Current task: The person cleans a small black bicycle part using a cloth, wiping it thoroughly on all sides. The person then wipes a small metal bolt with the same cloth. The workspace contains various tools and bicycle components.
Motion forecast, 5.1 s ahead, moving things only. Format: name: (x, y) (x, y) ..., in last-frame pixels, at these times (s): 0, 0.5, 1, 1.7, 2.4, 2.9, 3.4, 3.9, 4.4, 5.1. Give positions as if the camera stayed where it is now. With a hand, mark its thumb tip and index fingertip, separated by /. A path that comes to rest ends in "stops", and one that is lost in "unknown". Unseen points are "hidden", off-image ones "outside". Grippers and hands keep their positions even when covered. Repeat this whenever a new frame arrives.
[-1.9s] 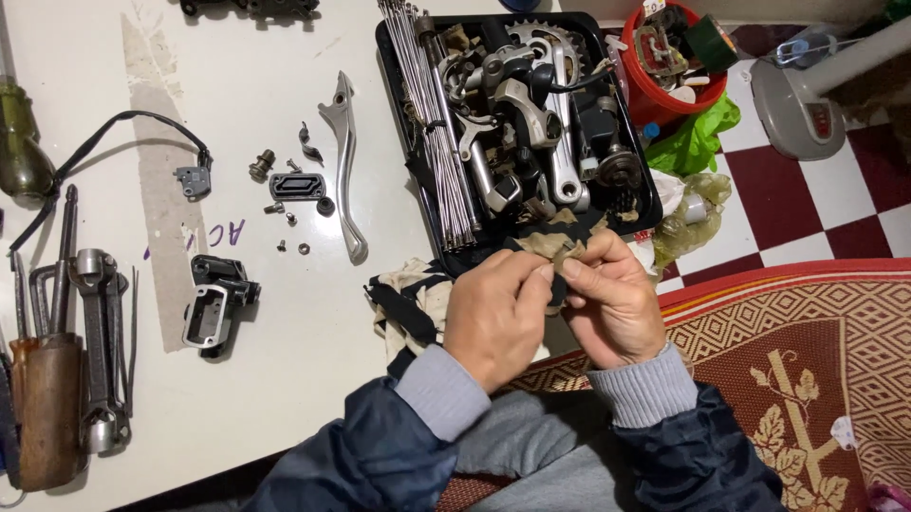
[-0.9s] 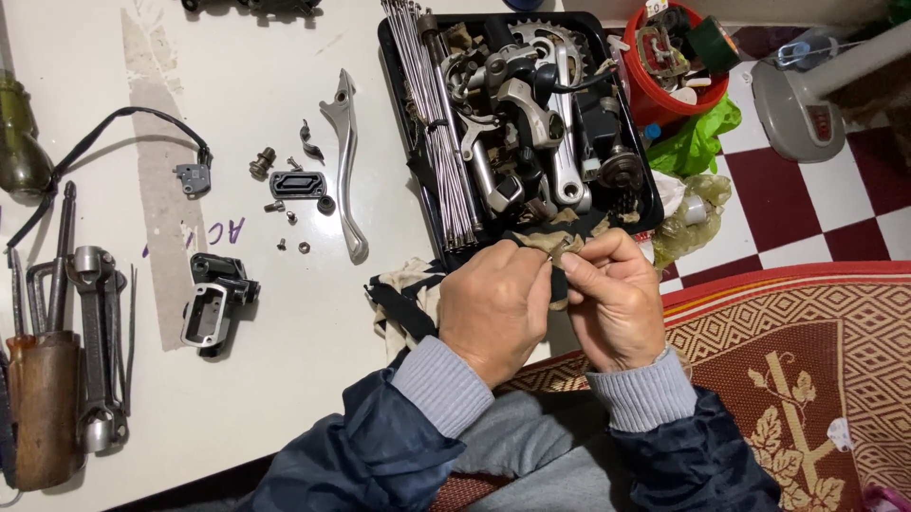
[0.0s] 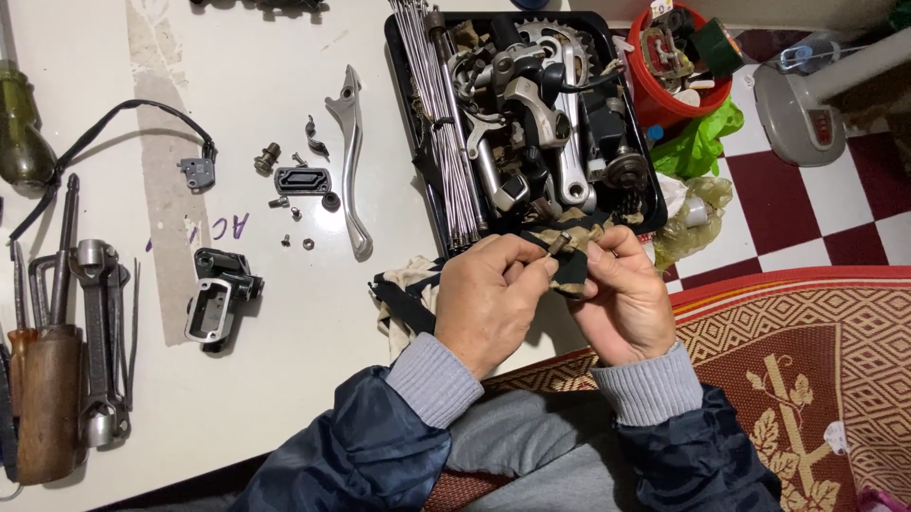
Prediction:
small metal bolt: (557, 247) (561, 253) (563, 251) (558, 253) (512, 235) (493, 246) (503, 260) (513, 262) (521, 240) (528, 237)
dirty black and tan cloth: (571, 247) (565, 243) (565, 248) (558, 247) (541, 240) (530, 248) (542, 235) stops
left hand: (548, 268)/(542, 262) (542, 273)/(542, 270) (551, 271)/(556, 270) (544, 270)/(555, 273) (503, 256)/(511, 258) (487, 269)/(497, 270) (501, 276)/(510, 282) (506, 284)/(514, 290) (513, 260)/(523, 262) (520, 254)/(522, 257)
right hand: (591, 245)/(601, 245) (572, 261)/(587, 249) (580, 256)/(596, 248) (568, 256)/(588, 236) (577, 261)/(572, 232) (526, 300)/(543, 285) (527, 279)/(529, 253) (532, 263)/(529, 255) (521, 266)/(516, 251) (561, 241)/(560, 234)

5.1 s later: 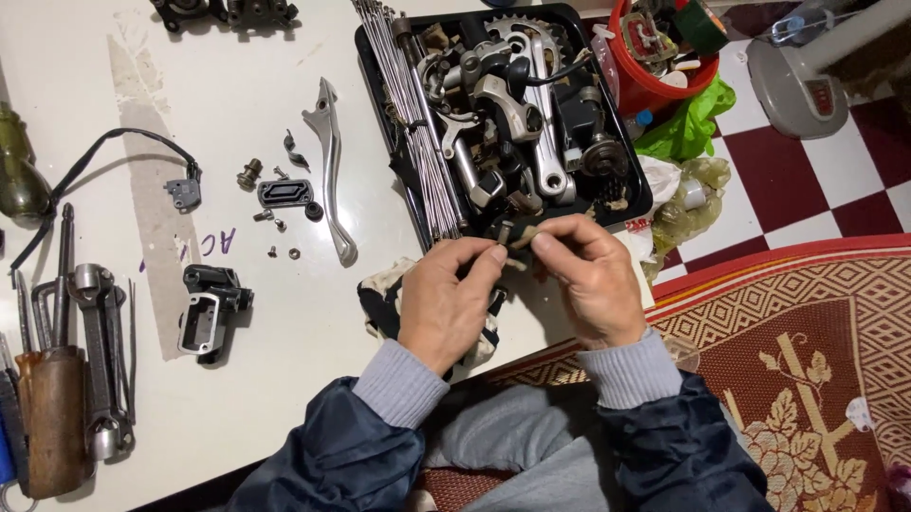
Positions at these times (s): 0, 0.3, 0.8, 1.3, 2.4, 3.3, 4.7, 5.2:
small metal bolt: (504, 238) (522, 233) (538, 244) (553, 254) stops
dirty black and tan cloth: (518, 238) (524, 229) (531, 230) (544, 237) stops
left hand: (496, 254)/(501, 257) (512, 250)/(521, 255) (527, 256)/(531, 261) (542, 272)/(547, 285) (543, 278)/(547, 275) (545, 273)/(555, 280) (541, 276)/(549, 284) (538, 271)/(547, 287)
right hand: (538, 239)/(537, 233) (544, 239)/(543, 233) (549, 257)/(552, 239) (563, 255)/(558, 244) (568, 259)/(551, 238) (573, 262)/(559, 242) (561, 273)/(559, 248) (564, 269)/(559, 244)

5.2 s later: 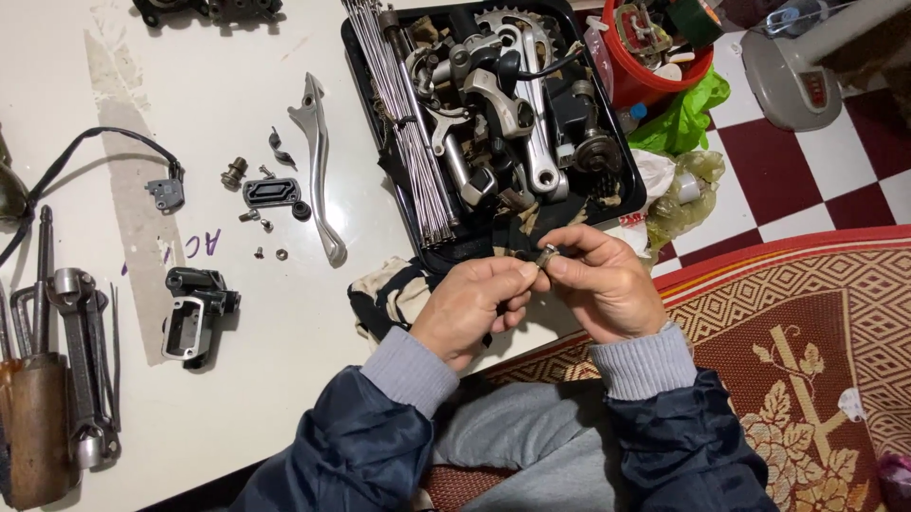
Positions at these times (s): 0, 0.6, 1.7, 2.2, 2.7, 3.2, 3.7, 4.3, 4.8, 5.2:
small metal bolt: (545, 256) (533, 253) (470, 264) (511, 264) (524, 268) (533, 267) stops
dirty black and tan cloth: (537, 232) (534, 233) (533, 248) (534, 238) (523, 243) (532, 239) (522, 242) (527, 243) (520, 242) (527, 237)
left hand: (528, 270)/(537, 286) (523, 267)/(535, 285) (468, 294)/(459, 284) (509, 285)/(503, 281) (519, 283)/(517, 283) (525, 280)/(528, 280) (518, 280)/(519, 279) (515, 274)/(527, 283) (513, 276)/(529, 277) (521, 279)/(523, 276)
right hand: (555, 266)/(551, 241) (549, 257)/(546, 236) (550, 269)/(555, 245) (535, 272)/(538, 250) (531, 268)/(542, 226) (545, 267)/(561, 240) (534, 270)/(556, 231) (544, 267)/(551, 242) (535, 264)/(548, 238) (545, 265)/(553, 237)

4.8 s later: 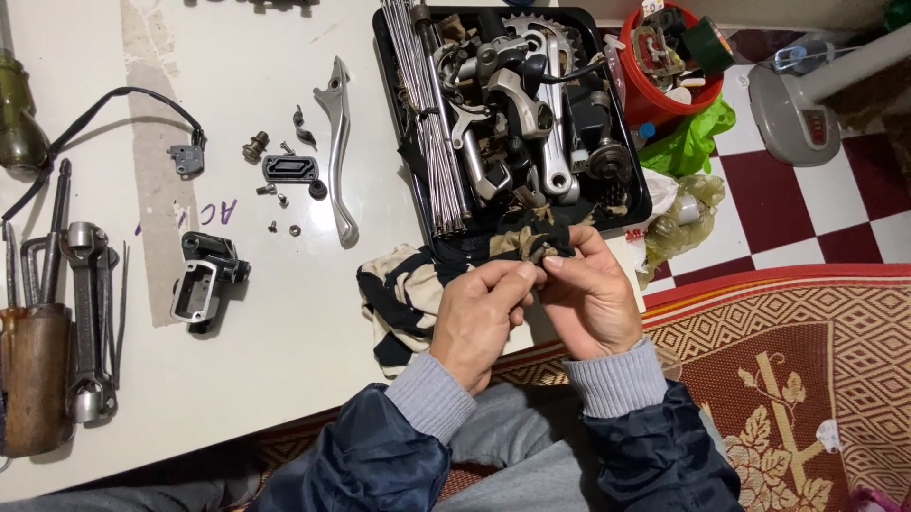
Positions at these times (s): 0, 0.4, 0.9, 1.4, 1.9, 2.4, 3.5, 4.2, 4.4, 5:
small metal bolt: (537, 257) (542, 257) (552, 263) (548, 260) hidden hidden hidden (520, 259) (451, 242) (335, 271)
left hand: (526, 271)/(540, 273) (534, 274)/(535, 271) (538, 272)/(549, 283) (540, 271)/(545, 274) (540, 267)/(540, 277) (537, 265)/(544, 277) (529, 263)/(539, 275) (506, 262)/(515, 275) (431, 246)/(448, 249) (323, 292)/(345, 294)
right hand: (549, 260)/(563, 236) (556, 262)/(567, 237) (564, 262)/(576, 240) (562, 268)/(572, 244) (560, 269)/(577, 240) (556, 273)/(574, 242) (555, 264)/(568, 226) (553, 264)/(565, 232) (529, 272)/(533, 250) (445, 313)/(444, 300)

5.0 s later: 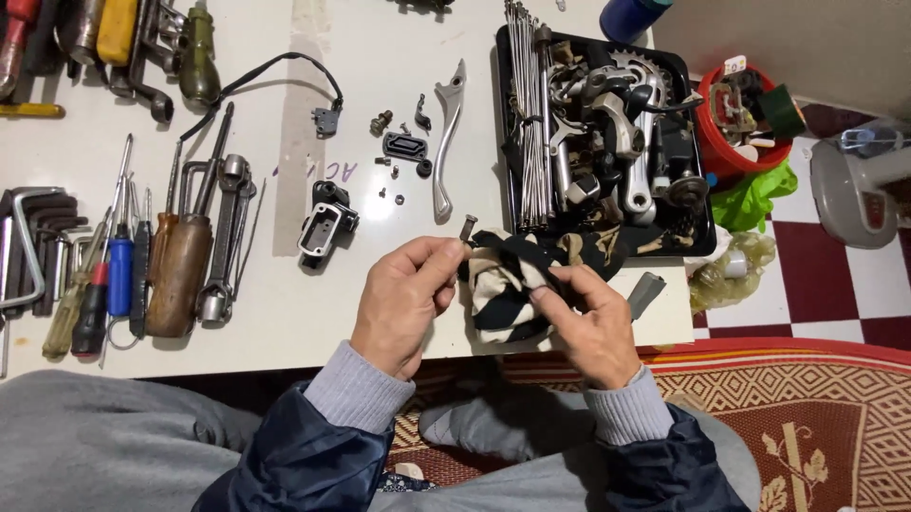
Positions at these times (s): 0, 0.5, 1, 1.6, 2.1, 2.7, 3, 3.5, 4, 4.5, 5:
small metal bolt: (468, 229) (515, 256) (575, 275) (660, 275) (660, 219) (688, 245) (671, 254) (655, 264) (651, 253) (627, 249) (624, 261)
dirty black and tan cloth: (595, 250) (595, 250) (626, 250) (644, 254) (653, 266) (646, 274) (632, 270) (636, 272) (626, 275) stops
left hand: (456, 244)/(469, 252) (506, 269)/(514, 279) (566, 285)/(571, 296) (658, 286)/(651, 287) (652, 230)/(654, 236) (680, 253)/(680, 259) (663, 265)/(661, 269) (651, 276)/(648, 274) (649, 266)/(645, 266) (621, 263)/(621, 268) (617, 275)/(619, 281)
right hand: (534, 294)/(535, 282) (652, 281)/(647, 288) (656, 263)/(651, 272) (716, 251)/(699, 258) (658, 276)/(675, 256) (686, 296)/(688, 239) (671, 282)/(660, 248) (674, 284)/(671, 255) (644, 284)/(666, 250) (673, 286)/(680, 257) (630, 286)/(651, 267)

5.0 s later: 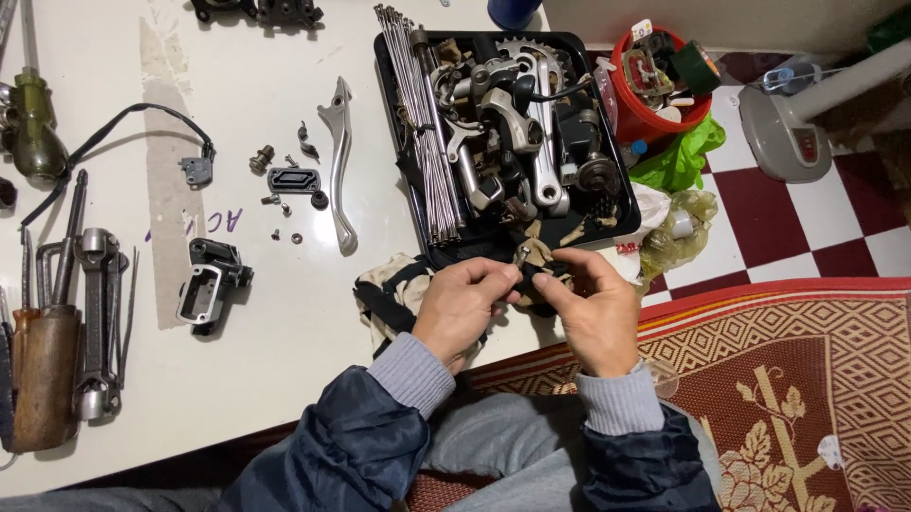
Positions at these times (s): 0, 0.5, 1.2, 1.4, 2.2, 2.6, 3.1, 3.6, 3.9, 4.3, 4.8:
left hand: (514, 275)/(521, 279) (522, 273)/(527, 276) (522, 269)/(526, 273) (525, 271)/(527, 274) (530, 280)/(537, 283) (526, 284)/(536, 292) (527, 281)/(537, 282) (530, 280)/(542, 286) (531, 276)/(538, 289) (538, 279)/(540, 275) (529, 281)/(543, 287)
right hand: (535, 282)/(554, 256) (573, 261)/(561, 253) (558, 291)/(545, 254) (551, 287)/(546, 256) (559, 282)/(556, 272) stops

